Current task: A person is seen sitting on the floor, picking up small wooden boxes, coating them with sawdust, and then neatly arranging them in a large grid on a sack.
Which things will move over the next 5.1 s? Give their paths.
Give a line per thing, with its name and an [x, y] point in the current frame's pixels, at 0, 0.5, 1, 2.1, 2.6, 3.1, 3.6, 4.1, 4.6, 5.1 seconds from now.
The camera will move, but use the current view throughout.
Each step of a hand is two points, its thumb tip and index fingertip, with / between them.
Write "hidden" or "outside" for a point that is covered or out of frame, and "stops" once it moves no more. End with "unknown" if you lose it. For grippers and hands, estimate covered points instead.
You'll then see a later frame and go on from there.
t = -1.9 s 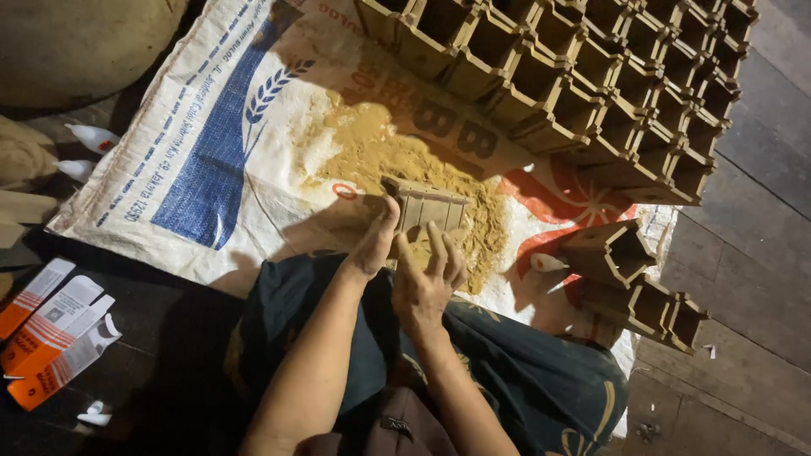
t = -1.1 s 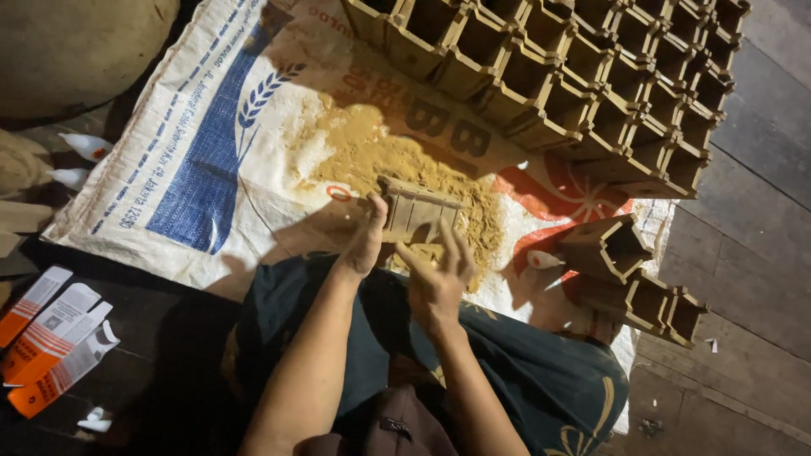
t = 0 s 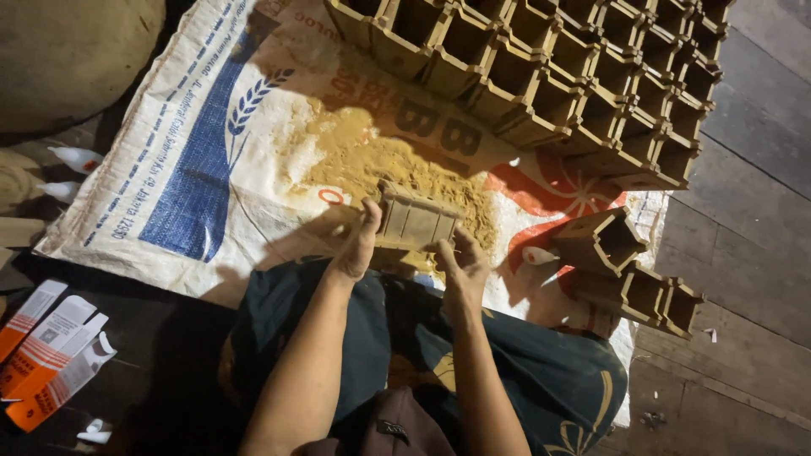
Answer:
left hand: [370, 198]/[380, 190] [374, 195]/[371, 187] [369, 187]/[364, 183] [367, 200]/[379, 193] [374, 196]/[378, 186] [375, 193]/[389, 179] [369, 196]/[369, 190] [377, 196]/[369, 186] [380, 195]/[390, 183] [385, 194]/[392, 186]
right hand: [440, 241]/[452, 226] [446, 247]/[460, 224] [407, 256]/[413, 240] [451, 265]/[456, 267] [428, 244]/[437, 241] [425, 246]/[447, 231] [446, 255]/[459, 239] [453, 246]/[455, 244] [437, 243]/[455, 236] [436, 248]/[457, 232]

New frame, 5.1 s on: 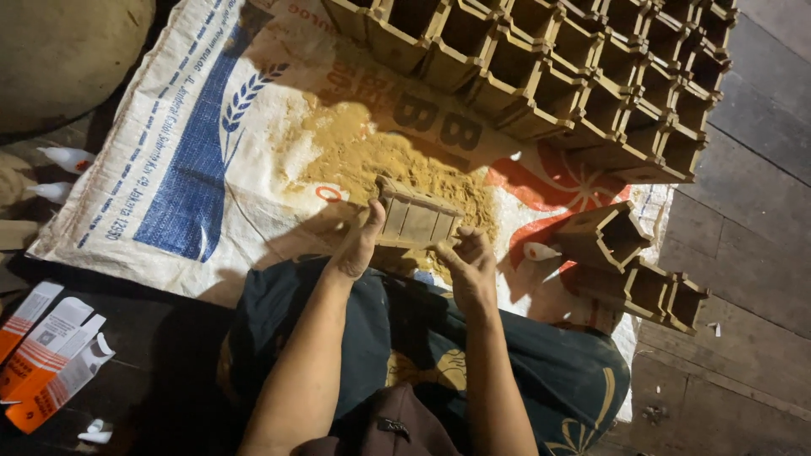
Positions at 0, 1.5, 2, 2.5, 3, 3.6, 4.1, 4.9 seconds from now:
right hand: [437, 247]/[458, 230] [427, 241]/[451, 230] [427, 240]/[452, 229] [422, 248]/[450, 232] [436, 240]/[454, 220] [457, 243]/[457, 248] [440, 243]/[459, 235] [441, 240]/[445, 241]

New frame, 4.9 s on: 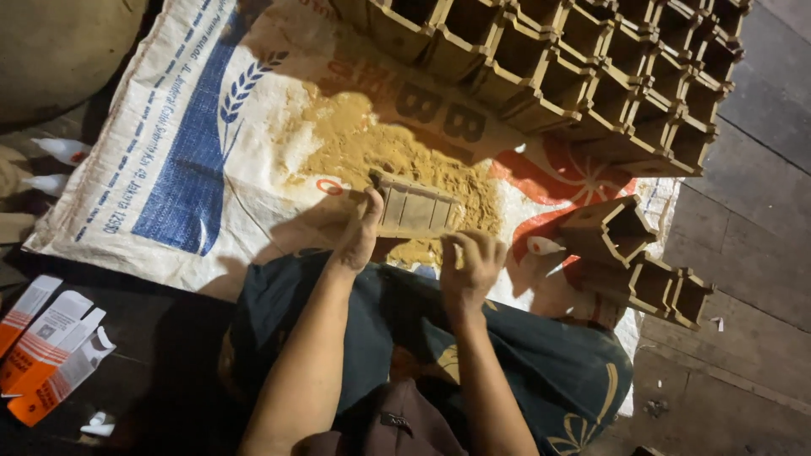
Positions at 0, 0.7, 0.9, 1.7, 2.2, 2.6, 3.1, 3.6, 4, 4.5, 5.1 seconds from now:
small wooden box: [416, 208] [419, 207] [417, 206] [412, 205] [408, 204] stops
small white glue bottle: [541, 244] [541, 244] [541, 244] [541, 244] [541, 244] [522, 247] [420, 253] [396, 255] [393, 255] stops
left hand: [381, 183]/[380, 181] [389, 180]/[394, 174] [395, 175]/[394, 172] [366, 184]/[374, 175] [362, 190]/[371, 180] [360, 183]/[377, 172] [354, 186]/[374, 173] [343, 179]/[382, 190] [345, 182]/[389, 180] [342, 181]/[389, 190] [354, 187]/[385, 200]
right hand: [444, 235]/[447, 237] [443, 250]/[432, 232] [434, 256]/[420, 252] [449, 258]/[430, 232] [516, 248]/[547, 258] [512, 259]/[525, 235] [410, 261]/[426, 247] [399, 260]/[406, 250] [398, 261]/[401, 250] stops

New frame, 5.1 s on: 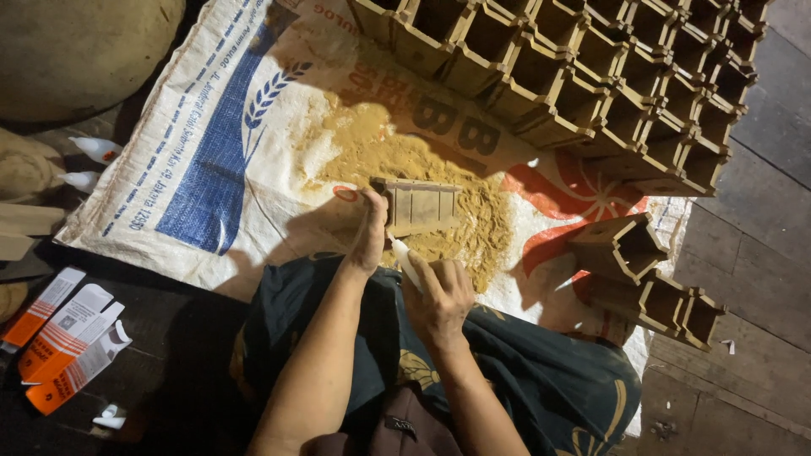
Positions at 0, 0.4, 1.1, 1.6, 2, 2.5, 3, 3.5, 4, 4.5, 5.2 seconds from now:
small white glue bottle: [405, 260] [405, 258] [411, 257] [422, 256] [430, 255] [436, 254] [442, 253] [453, 252] [459, 252] [469, 252] [455, 252]
left hand: [369, 193]/[398, 207] [369, 189]/[391, 213] [369, 185]/[402, 199] [366, 192]/[396, 201] [368, 192]/[387, 216] [371, 184]/[401, 215] [370, 188]/[389, 218] [374, 184]/[393, 218] [369, 190]/[384, 222] stops
right hand: [410, 265]/[410, 256] [411, 263]/[410, 257] [415, 262]/[416, 254] [423, 262]/[426, 254] [429, 260]/[434, 253] [438, 259]/[440, 253] [444, 257]/[449, 250] [454, 255]/[459, 251] [461, 257]/[467, 252] [466, 256]/[475, 250] [457, 255]/[461, 252]

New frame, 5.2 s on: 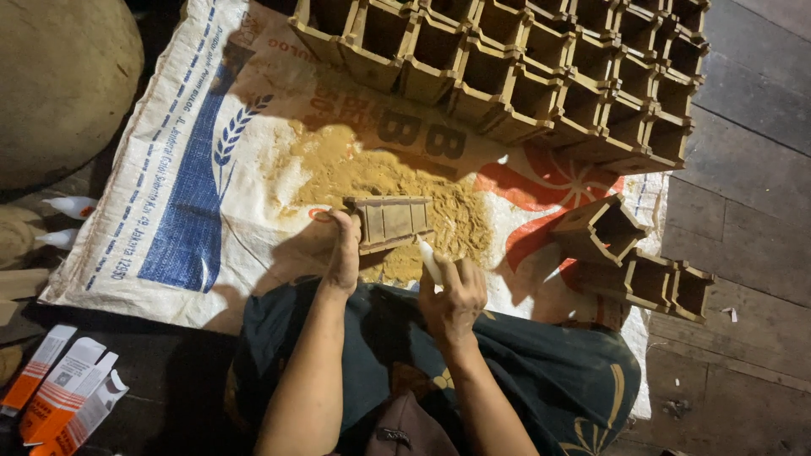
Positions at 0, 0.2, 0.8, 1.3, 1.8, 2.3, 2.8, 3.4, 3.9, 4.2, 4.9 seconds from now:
small wooden box: [392, 222] [391, 222] [391, 222] [391, 224] [391, 225] [365, 219] [322, 199] [354, 216] [426, 281] [427, 268] [377, 237]
small white glue bottle: [428, 260] [425, 261] [425, 261] [430, 262] [450, 257] [540, 264] [535, 258] [530, 263] [541, 266] stops
left hand: [329, 204]/[354, 237] [334, 216]/[368, 236] [331, 212]/[355, 239] [328, 215]/[369, 202] [331, 212]/[351, 239] [376, 234]/[361, 225] [327, 233]/[323, 215] [363, 262]/[362, 272] [413, 317]/[401, 326] [405, 293]/[398, 299] [358, 249]/[354, 255]
right hand: [431, 262]/[434, 259] [427, 266]/[430, 260] [426, 266]/[429, 261] [429, 265]/[434, 260] [447, 264]/[454, 257] [525, 269]/[539, 260] [523, 264]/[539, 257] [531, 262]/[537, 259] [519, 263]/[495, 260] [500, 253]/[475, 254] [517, 250]/[482, 240]

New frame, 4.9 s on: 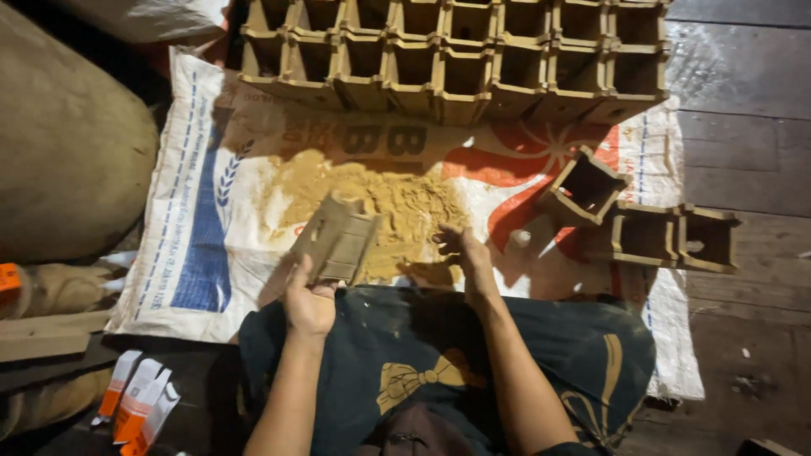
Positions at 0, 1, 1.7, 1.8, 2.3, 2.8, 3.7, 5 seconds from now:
small wooden box: [338, 241] [353, 257] [353, 257] [353, 257] [353, 257] [353, 257] [360, 236] [385, 239]
left hand: [308, 253]/[306, 259] [299, 254]/[297, 249] [259, 259]/[257, 258] [256, 259]/[256, 257] [244, 256]/[230, 257] [237, 251]/[233, 251] [355, 275]/[338, 207] [380, 269]/[359, 199]
right hand: [467, 228]/[442, 225] [440, 248]/[445, 243] [446, 248]/[449, 236] [445, 247]/[449, 235] [443, 247]/[447, 235] [427, 248]/[425, 233] [402, 239]/[402, 233] [406, 252]/[408, 240]

